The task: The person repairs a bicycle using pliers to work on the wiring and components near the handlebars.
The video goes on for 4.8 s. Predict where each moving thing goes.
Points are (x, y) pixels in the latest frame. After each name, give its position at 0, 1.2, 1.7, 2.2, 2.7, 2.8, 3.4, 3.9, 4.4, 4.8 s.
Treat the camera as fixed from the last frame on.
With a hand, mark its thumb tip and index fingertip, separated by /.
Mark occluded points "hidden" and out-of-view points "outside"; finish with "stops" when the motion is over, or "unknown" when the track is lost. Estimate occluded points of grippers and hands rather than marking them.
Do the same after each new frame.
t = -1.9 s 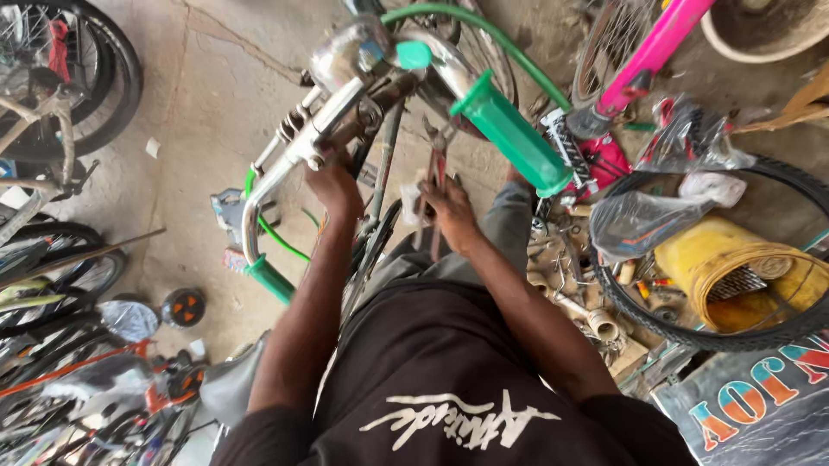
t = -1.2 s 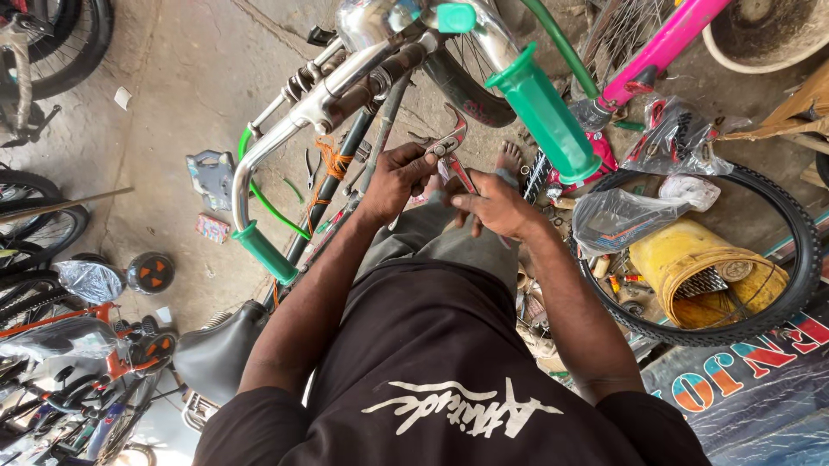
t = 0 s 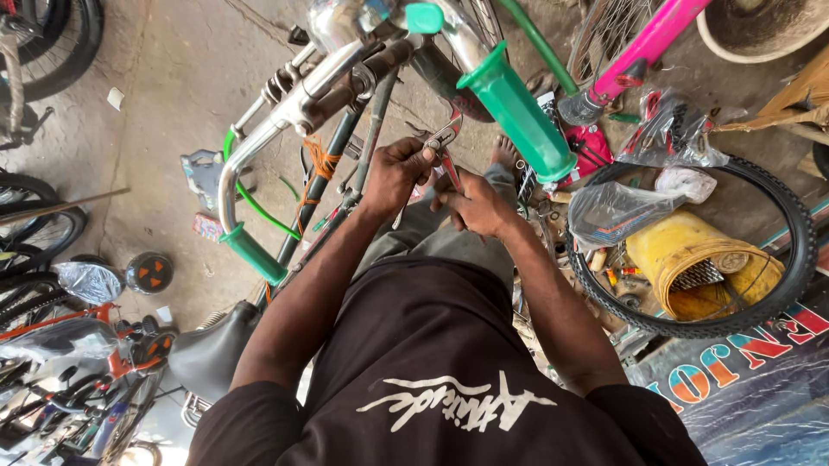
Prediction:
red-handled slip-joint pliers: (439, 150) (376, 140) (394, 144) (401, 164) (370, 131) (366, 142) (400, 120) (342, 138) (573, 124) (649, 70)
dark bicycle with green grips: (334, 153) (334, 153) (315, 164) (312, 159) (314, 150) (303, 160) (307, 149) (290, 161) (318, 141) (367, 158)
left hand: (431, 152)/(434, 164) (469, 239)/(457, 213) (571, 230)/(539, 200) (514, 280)/(502, 257) (544, 234)/(520, 218) (535, 227)/(518, 212) (523, 249)/(504, 232) (515, 242)/(491, 231) (221, 188)/(186, 177) (233, 211)/(277, 216)
right hand: (441, 197)/(434, 184) (414, 193)/(404, 163) (392, 192)/(390, 182) (421, 179)/(407, 160) (350, 176)/(346, 161) (363, 180)/(357, 155) (410, 162)/(394, 147) (331, 179)/(330, 167) (537, 173)/(533, 164) (612, 117)/(620, 91)

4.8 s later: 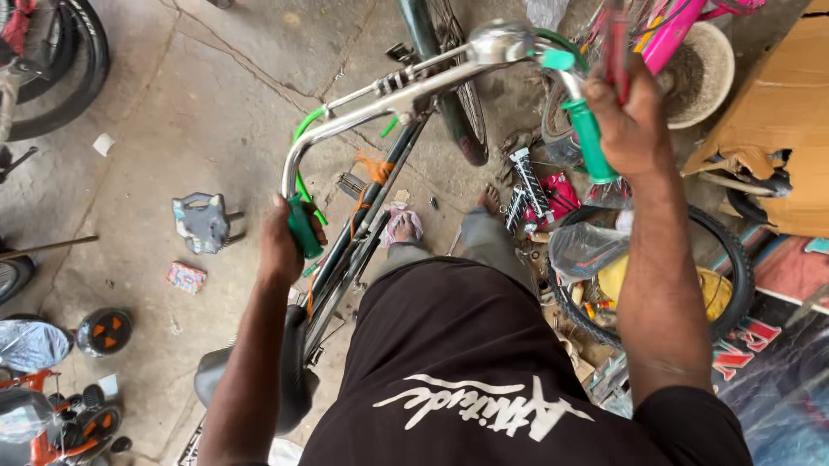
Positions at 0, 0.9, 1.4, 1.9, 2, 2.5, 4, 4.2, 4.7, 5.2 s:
red-handled slip-joint pliers: (615, 54) (624, 206) (604, 209) (522, 201) (477, 203) (356, 226) (339, 205) (346, 199) (332, 216) (346, 210)
dark bicycle with green grips: (383, 175) (401, 221) (392, 220) (305, 218) (281, 223) (250, 248) (274, 253) (281, 246) (286, 246) (293, 250)
left hand: (274, 196)/(309, 207) (272, 128)/(281, 155) (243, 158)/(265, 180) (163, 245)/(208, 253) (146, 262)/(195, 267) (133, 275)/(154, 268) (137, 282)/(184, 281) (142, 277)/(185, 271) (148, 279)/(189, 278) (171, 282)/(183, 282)
right hand: (594, 85)/(596, 77) (576, 242)/(573, 228) (558, 252)/(552, 244) (491, 238)/(484, 227) (456, 247)/(455, 239) (372, 263)/(361, 241) (359, 255)/(340, 219) (362, 253)/(346, 231) (333, 263)/(327, 254) (350, 254)/(343, 240)

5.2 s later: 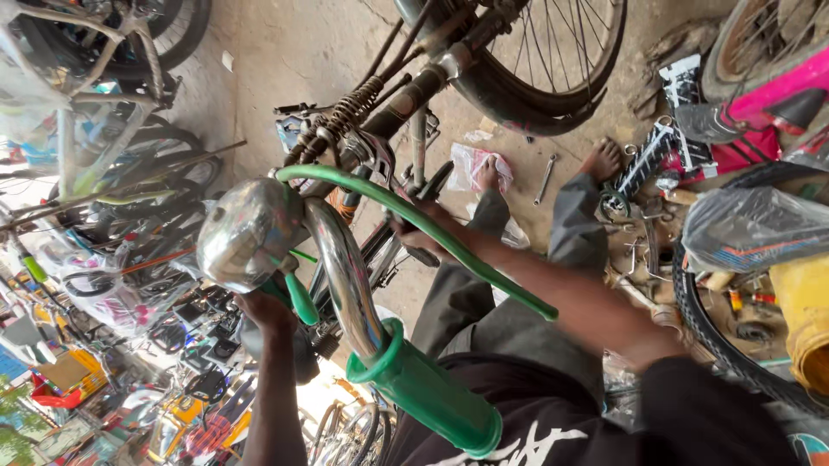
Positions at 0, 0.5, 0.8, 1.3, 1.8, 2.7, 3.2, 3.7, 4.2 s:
red-handled slip-joint pliers: (390, 184) (399, 173) (393, 168) (421, 195) (398, 171) (402, 183) (407, 177) (385, 193) (405, 178)
dark bicycle with green grips: (347, 205) (335, 195) (335, 193) (339, 204) (338, 197) (343, 204) (340, 203) (340, 211) (341, 204)
left hand: (239, 281)/(251, 271) (209, 286)/(253, 272) (213, 282)/(262, 266) (216, 280)/(240, 264) (226, 278)/(254, 265) (238, 282)/(250, 271) (238, 287)/(249, 275) (272, 277)/(252, 276) (222, 287)/(261, 271)
right hand: (404, 241)/(393, 222) (454, 225)/(426, 209) (435, 228)/(413, 211) (420, 236)/(419, 222) (449, 226)/(416, 200) (419, 231)/(408, 214) (449, 236)/(437, 229) (384, 231)/(378, 222) (447, 234)/(435, 232)

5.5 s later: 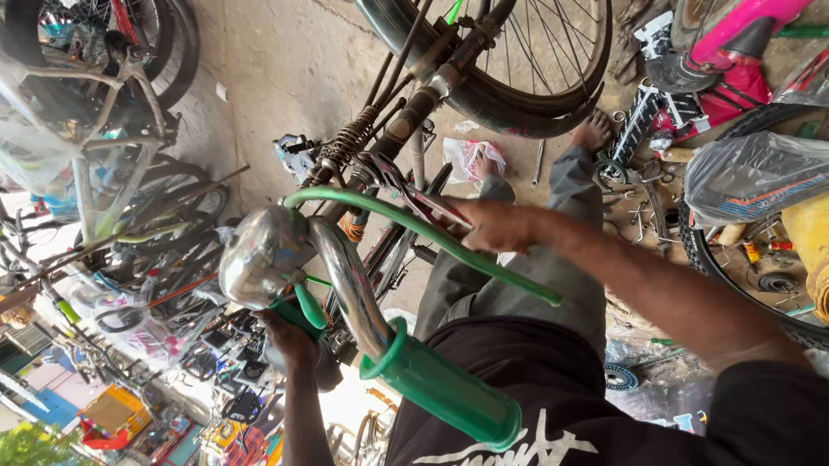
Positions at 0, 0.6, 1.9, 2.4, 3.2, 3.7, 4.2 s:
red-handled slip-joint pliers: (414, 197) (457, 164) (418, 126) (458, 118) (444, 116) (420, 116) (428, 103)
dark bicycle with green grips: (354, 224) (365, 203) (378, 177) (380, 175) (375, 172) (374, 161) (377, 160)
left hand: (257, 317)/(287, 297) (257, 303)/(312, 289) (263, 281)/(317, 268) (264, 278)/(321, 260) (260, 270)/(320, 255) (265, 266)/(324, 254) (270, 264)/(328, 252)
right hand: (458, 257)/(423, 211) (474, 220)/(443, 187) (415, 184)/(408, 166) (490, 177)/(464, 161) (479, 170)/(465, 149) (421, 167)/(410, 150) (436, 152)/(425, 139)

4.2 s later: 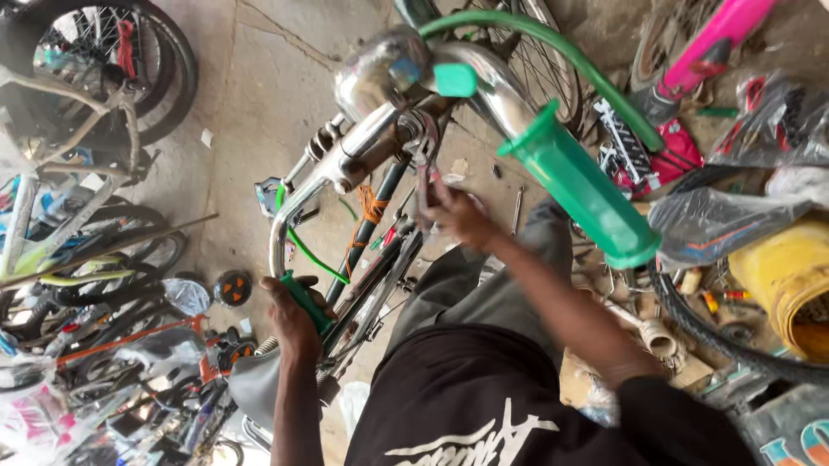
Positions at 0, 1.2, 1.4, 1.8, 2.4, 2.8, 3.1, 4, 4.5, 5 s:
red-handled slip-joint pliers: (426, 168) (424, 164) (429, 160) (425, 157) (423, 156) (446, 137) (429, 160) (438, 112) (466, 167) (481, 163)
dark bicycle with green grips: (376, 207) (368, 198) (363, 197) (363, 188) (346, 192) (342, 187) (339, 193) (320, 184) (310, 262) (310, 262)
left hand: (263, 281)/(316, 282) (264, 272)/(316, 273) (260, 271)/(314, 270) (264, 267)/(318, 268) (268, 266)/(319, 270) (267, 263)/(319, 266) (268, 261)/(319, 265) (265, 251)/(315, 250) (393, 212)/(383, 195) (466, 166)/(476, 173)
right hand: (427, 209)/(420, 197) (419, 195)/(412, 189) (441, 190)/(432, 166) (425, 204)/(418, 192) (412, 189)/(406, 193) (463, 165)/(462, 162) (435, 186)/(426, 167) (454, 155)/(448, 151) (468, 219)/(448, 200) (494, 227)/(478, 220)

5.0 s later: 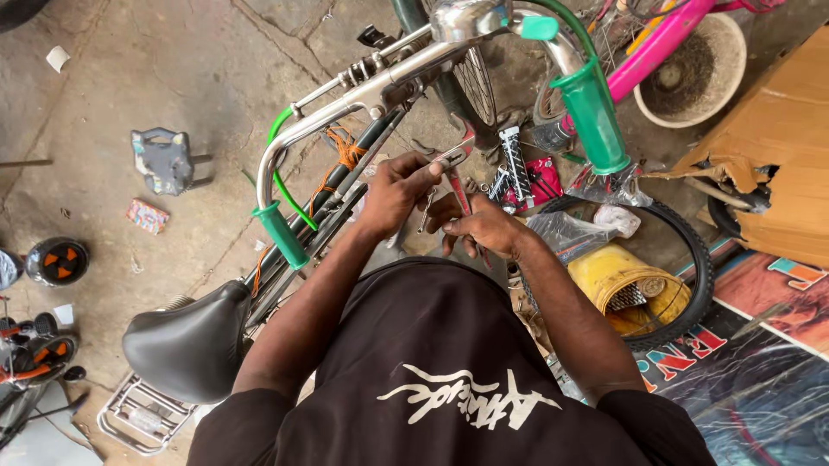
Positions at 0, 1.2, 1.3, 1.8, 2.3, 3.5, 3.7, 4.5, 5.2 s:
red-handled slip-joint pliers: (448, 170) (454, 164) (452, 167) (452, 162) (447, 172) (401, 156) (408, 157) (441, 123) (441, 120)
dark bicycle with green grips: (350, 158) (350, 158) (350, 158) (350, 158) (350, 158) (335, 130) (326, 131) (319, 112) (329, 112)
left hand: (438, 166)/(442, 177) (443, 164)/(448, 171) (442, 165)/(446, 174) (446, 162)/(451, 162) (267, 199)/(245, 193) (257, 196)/(276, 202) (250, 194)/(271, 201) (239, 177)/(262, 190) (242, 173)/(268, 186)
right hand: (444, 229)/(431, 221) (449, 209)/(438, 205) (451, 215)/(440, 213) (449, 205)/(437, 203) (454, 212)/(442, 202) (386, 173)/(374, 175) (400, 176)/(392, 167) (451, 137)/(447, 154) (456, 132)/(447, 145)

